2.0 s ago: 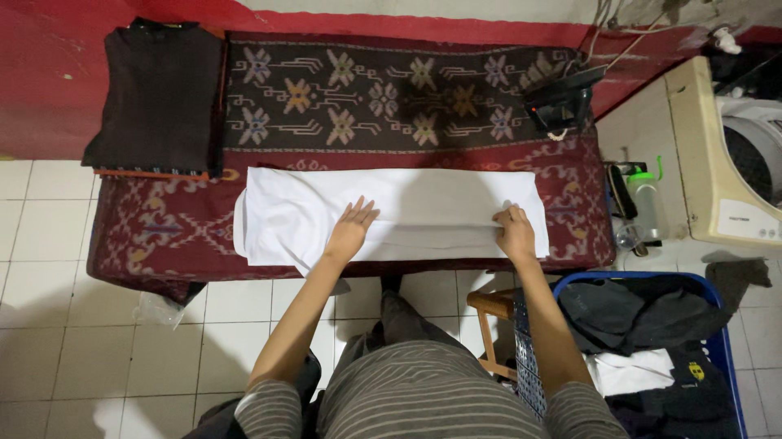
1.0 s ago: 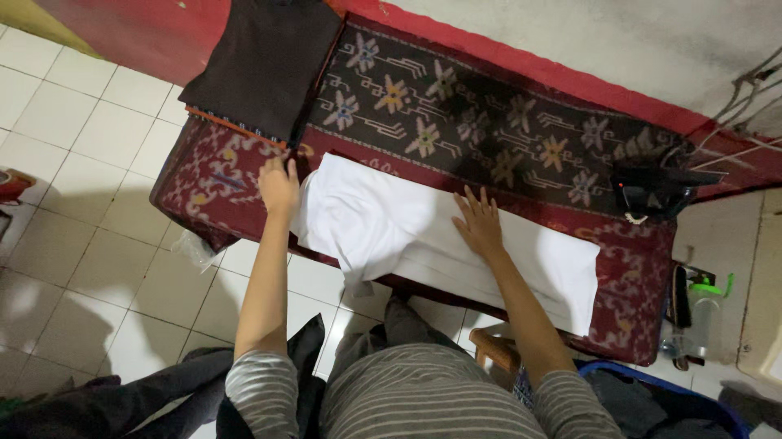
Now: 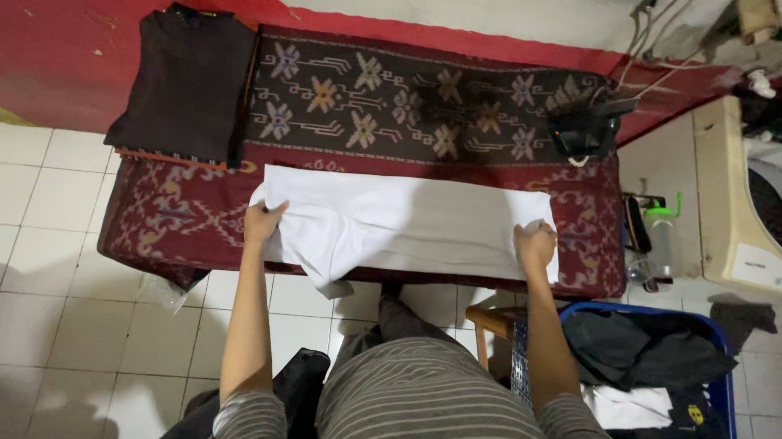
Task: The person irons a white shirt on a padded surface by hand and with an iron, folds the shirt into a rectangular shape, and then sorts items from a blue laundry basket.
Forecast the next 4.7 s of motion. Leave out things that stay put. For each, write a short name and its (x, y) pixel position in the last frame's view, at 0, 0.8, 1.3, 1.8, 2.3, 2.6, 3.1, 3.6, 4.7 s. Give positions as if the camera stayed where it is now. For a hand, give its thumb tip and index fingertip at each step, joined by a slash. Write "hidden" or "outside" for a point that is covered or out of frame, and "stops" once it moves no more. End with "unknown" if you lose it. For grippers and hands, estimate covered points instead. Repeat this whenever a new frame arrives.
left hand: (289, 203)/(280, 208) (304, 206)/(284, 213) (293, 203)/(283, 204) (284, 181)/(266, 186) (262, 175)/(267, 166) (266, 177)/(268, 165) (356, 194)/(342, 170) (311, 184)/(281, 162) (274, 165)/(267, 162)
right hand: (517, 225)/(545, 220) (495, 232)/(500, 219) (508, 228)/(498, 217) (507, 203)/(505, 189) (510, 187)/(514, 186) (510, 186)/(515, 185) (423, 207)/(423, 183) (474, 194)/(483, 170) (535, 178)/(539, 181)

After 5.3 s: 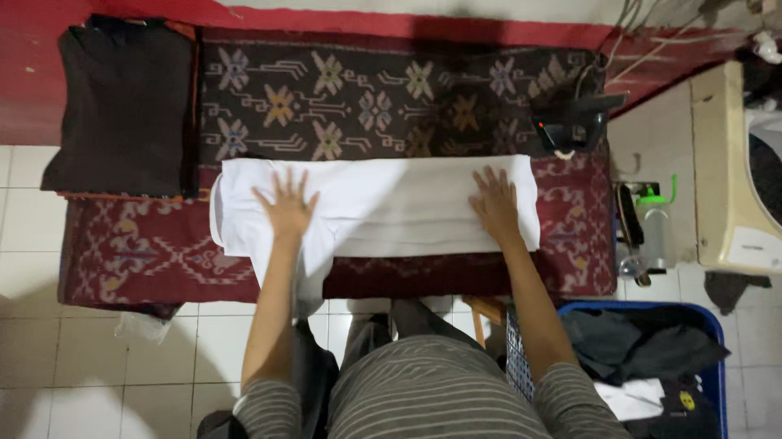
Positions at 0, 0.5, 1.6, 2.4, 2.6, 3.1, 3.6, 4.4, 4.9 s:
white long-sleeved shirt: (376, 209) (379, 233) (365, 249) (361, 257) (361, 255) (363, 255) (363, 257) (381, 246) (371, 242)
left hand: (317, 195)/(304, 172) (240, 236)/(235, 231) (237, 247)/(235, 247) (217, 252)/(215, 250) (241, 253)/(237, 251) (241, 259)/(236, 254) (237, 263)/(232, 256) (292, 212)/(279, 195) (240, 181)/(221, 176)
right hand: (487, 194)/(500, 171) (529, 230)/(536, 219) (534, 235)/(530, 231) (530, 237)/(532, 228) (524, 239)/(526, 232) (527, 241)/(527, 233) (530, 241)/(534, 226) (501, 201)/(515, 180) (514, 173)/(516, 162)

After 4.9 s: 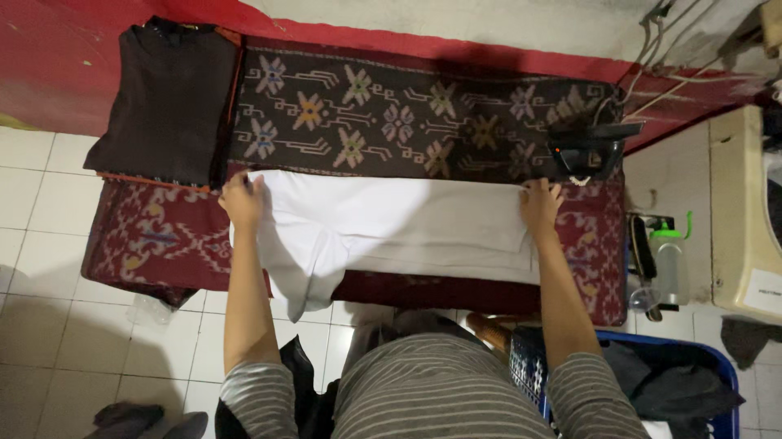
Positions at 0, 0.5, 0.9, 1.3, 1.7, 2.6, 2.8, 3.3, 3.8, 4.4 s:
black electric iron: (586, 149) (586, 149) (586, 149) (586, 149) (586, 149) (416, 210) (402, 219) (442, 222) (461, 214) (443, 194)
left hand: (261, 174)/(244, 168) (254, 170)/(244, 176) (318, 171)/(284, 159) (360, 185)/(328, 166) (327, 174)/(290, 158) (310, 195)/(297, 176) (308, 196)/(295, 177) (305, 197)/(292, 177) stops
right hand: (521, 190)/(523, 180) (526, 183)/(529, 182) (493, 185)/(507, 173) (467, 200)/(480, 175) (541, 187)/(571, 174) (395, 213)/(411, 201) (382, 224)/(398, 214) (422, 229)/(440, 216) (441, 215)/(459, 203) (421, 195)/(442, 185)

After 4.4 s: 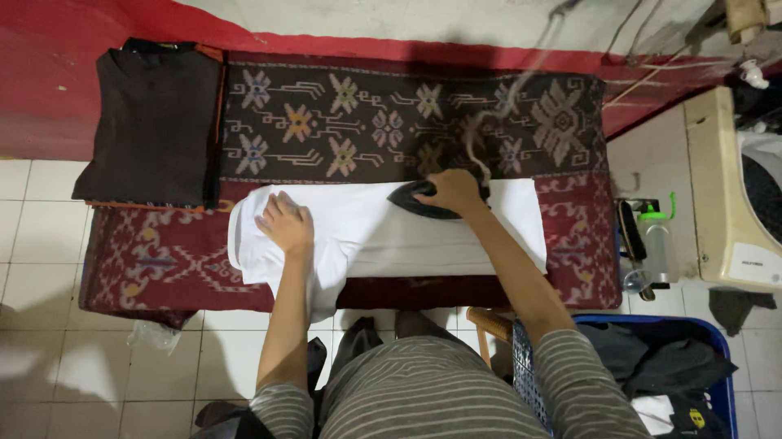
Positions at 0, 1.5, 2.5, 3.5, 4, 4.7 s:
white long-sleeved shirt: (386, 232) (386, 232) (386, 232) (378, 239) (372, 240) (374, 234)
black electric iron: (439, 198) (510, 187) (433, 194) (319, 195) (277, 183) (286, 201)
left hand: (301, 206)/(283, 190) (355, 187)/(344, 184) (300, 189)/(284, 186) (253, 185)/(248, 193) (251, 212)/(242, 215) (245, 232)/(241, 238)
right hand: (416, 199)/(436, 187) (498, 185)/(515, 173) (417, 192)/(437, 182) (302, 201)/(324, 187) (262, 186)/(280, 171) (273, 200)/(297, 186)

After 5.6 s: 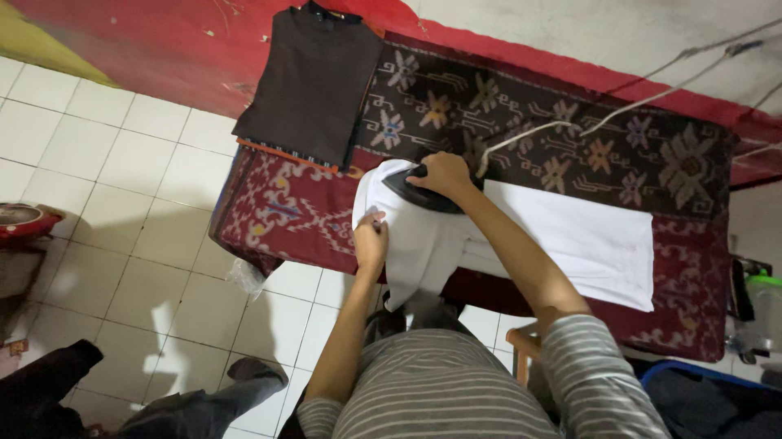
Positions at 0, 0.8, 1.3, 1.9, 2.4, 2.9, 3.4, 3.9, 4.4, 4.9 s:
white long-sleeved shirt: (499, 239) (502, 242) (503, 241) (500, 221) (472, 211) (491, 210) (501, 203) (512, 201) (523, 202) (499, 227)
black electric iron: (431, 189) (511, 232) (573, 260) (672, 257) (607, 248) (679, 271) stops
left hand: (384, 223)/(382, 215) (387, 226)/(383, 218) (438, 233)/(431, 226) (485, 256)/(480, 247) (386, 255)/(362, 251) (409, 273)/(398, 272) (421, 296)/(413, 288) (431, 267)/(434, 269) (440, 254)/(434, 236) (416, 225)/(410, 214)
right hand: (409, 183)/(428, 173) (477, 218)/(498, 211) (521, 244)/(537, 230) (618, 232)/(636, 219) (554, 232)/(565, 220) (491, 269)/(496, 269) (439, 292)/(437, 279) (426, 342)/(452, 295) (485, 261)/(480, 245) (543, 202)/(549, 190)

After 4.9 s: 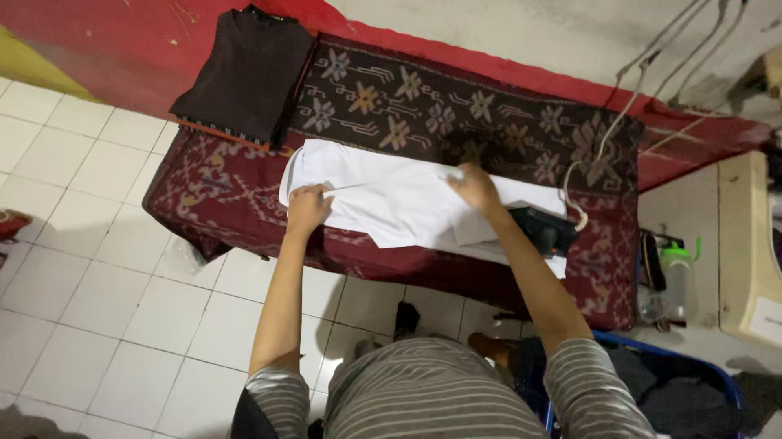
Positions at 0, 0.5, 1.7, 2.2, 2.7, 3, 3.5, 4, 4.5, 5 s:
black electric iron: (542, 230) (542, 230) (542, 230) (542, 230) (532, 201) (547, 161) (540, 137) stops
left hand: (333, 198)/(327, 188) (304, 161)/(297, 158) (342, 198)/(333, 188) (360, 193)/(356, 182) (463, 222)/(462, 196) (455, 220)/(461, 206) (422, 226)/(419, 210) (374, 204)/(367, 189) (331, 172)/(326, 165) (320, 164)/(312, 160)
right hand: (450, 177)/(458, 168) (393, 179)/(386, 166) (448, 233)/(449, 219) (520, 193)/(517, 174) (506, 205)/(526, 203) (550, 153)/(553, 163) (538, 147)/(541, 146) (497, 174)/(503, 176) (532, 203)/(538, 206) (517, 194)/(517, 179)

